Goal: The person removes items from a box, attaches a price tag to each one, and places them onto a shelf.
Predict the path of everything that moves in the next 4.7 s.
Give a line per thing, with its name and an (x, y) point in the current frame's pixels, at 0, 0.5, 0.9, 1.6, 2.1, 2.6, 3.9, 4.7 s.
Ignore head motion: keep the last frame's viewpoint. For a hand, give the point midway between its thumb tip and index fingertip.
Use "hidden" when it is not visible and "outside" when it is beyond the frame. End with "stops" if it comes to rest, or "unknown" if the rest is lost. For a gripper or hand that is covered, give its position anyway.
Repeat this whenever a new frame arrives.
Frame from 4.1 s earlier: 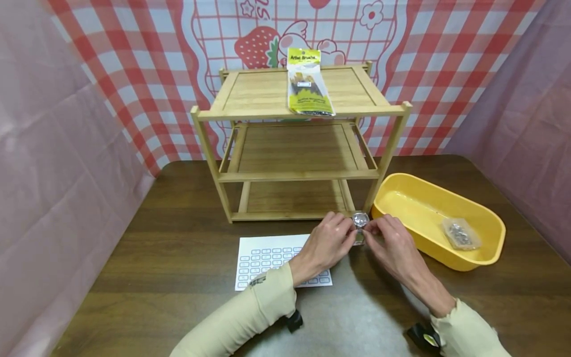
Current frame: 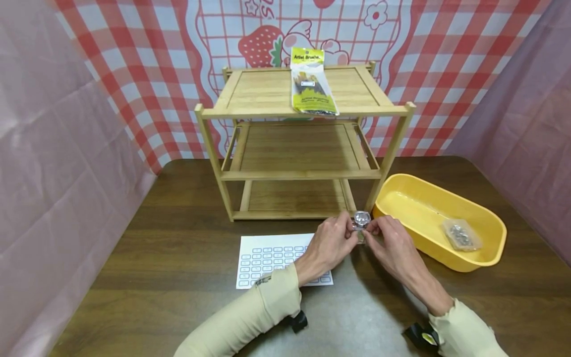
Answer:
pink glass perfume bottle: (359, 231) (359, 231) (359, 231) (357, 231) (358, 231) (359, 232) (351, 224) (351, 216)
small white price sticker: hidden (360, 229) (360, 229) (359, 228) (359, 229) (361, 229) (352, 221) (352, 213)
left hand: (356, 231) (355, 231) (354, 225) (357, 226) (356, 226) (357, 225) (299, 212) (258, 201)
right hand: (372, 232) (374, 232) (375, 230) (367, 229) (367, 230) (368, 230) (362, 223) (362, 216)

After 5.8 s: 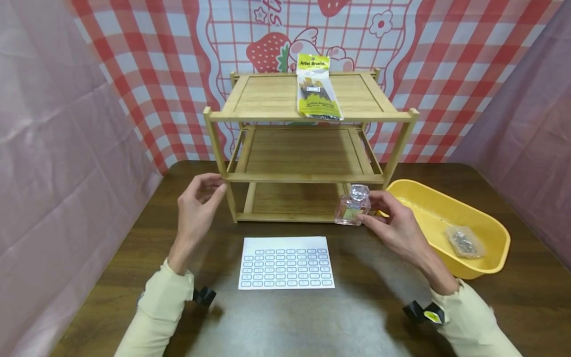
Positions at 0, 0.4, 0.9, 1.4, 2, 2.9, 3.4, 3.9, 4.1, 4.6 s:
pink glass perfume bottle: (353, 208) (350, 204) (343, 199) (338, 194) (332, 184) (322, 168) (317, 162) (312, 156) stops
small white price sticker: (354, 205) (351, 202) (344, 196) (340, 191) (334, 181) (323, 164) (317, 158) (312, 151) stops
left hand: (228, 181) (224, 176) (227, 172) (230, 171) stops
right hand: (365, 208) (361, 205) (356, 199) (351, 194) (345, 184) (335, 167) (329, 159) (323, 154) stops

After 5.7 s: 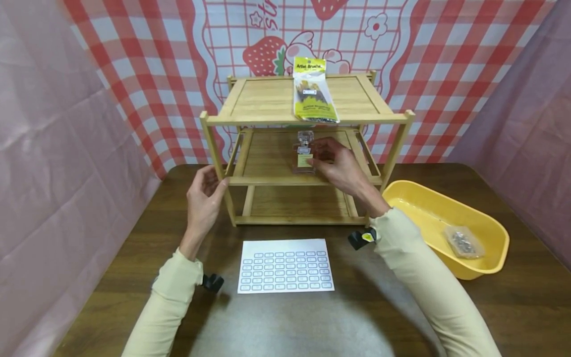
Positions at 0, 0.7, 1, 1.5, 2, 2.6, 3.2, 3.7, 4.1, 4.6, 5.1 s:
left hand: (230, 173) (230, 173) (230, 173) (230, 174) (226, 176) (235, 189) (280, 207) (309, 212) (323, 213) (338, 215) (349, 218)
right hand: (315, 153) (316, 154) (325, 155) (338, 165) (347, 177) (360, 195) (374, 207) (385, 211) (395, 214) (408, 214) (427, 214)

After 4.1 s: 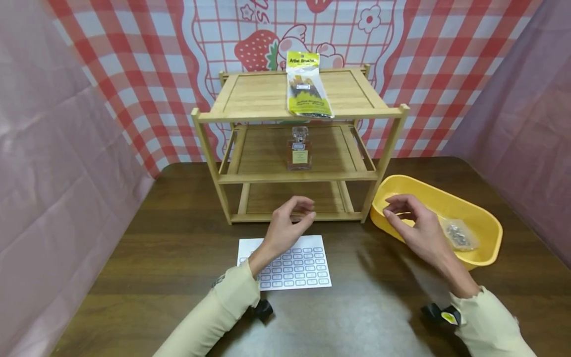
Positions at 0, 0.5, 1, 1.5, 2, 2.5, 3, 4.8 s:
left hand: (319, 209) (334, 210) (344, 213) (352, 215) (362, 217) (365, 217) (373, 217) (384, 215)
right hand: (390, 208) (403, 209) (421, 208) (438, 209) (453, 209) (459, 211) (470, 211) unknown

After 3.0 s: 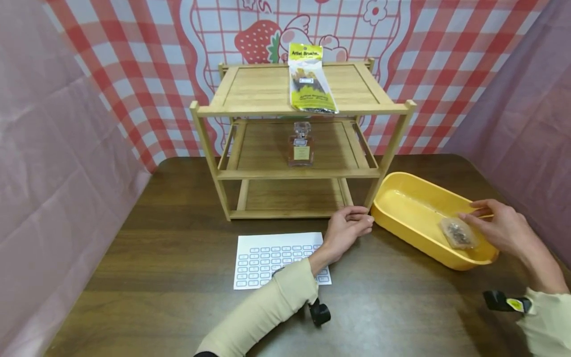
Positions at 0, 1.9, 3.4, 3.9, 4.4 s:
left hand: (375, 215) (385, 213) stops

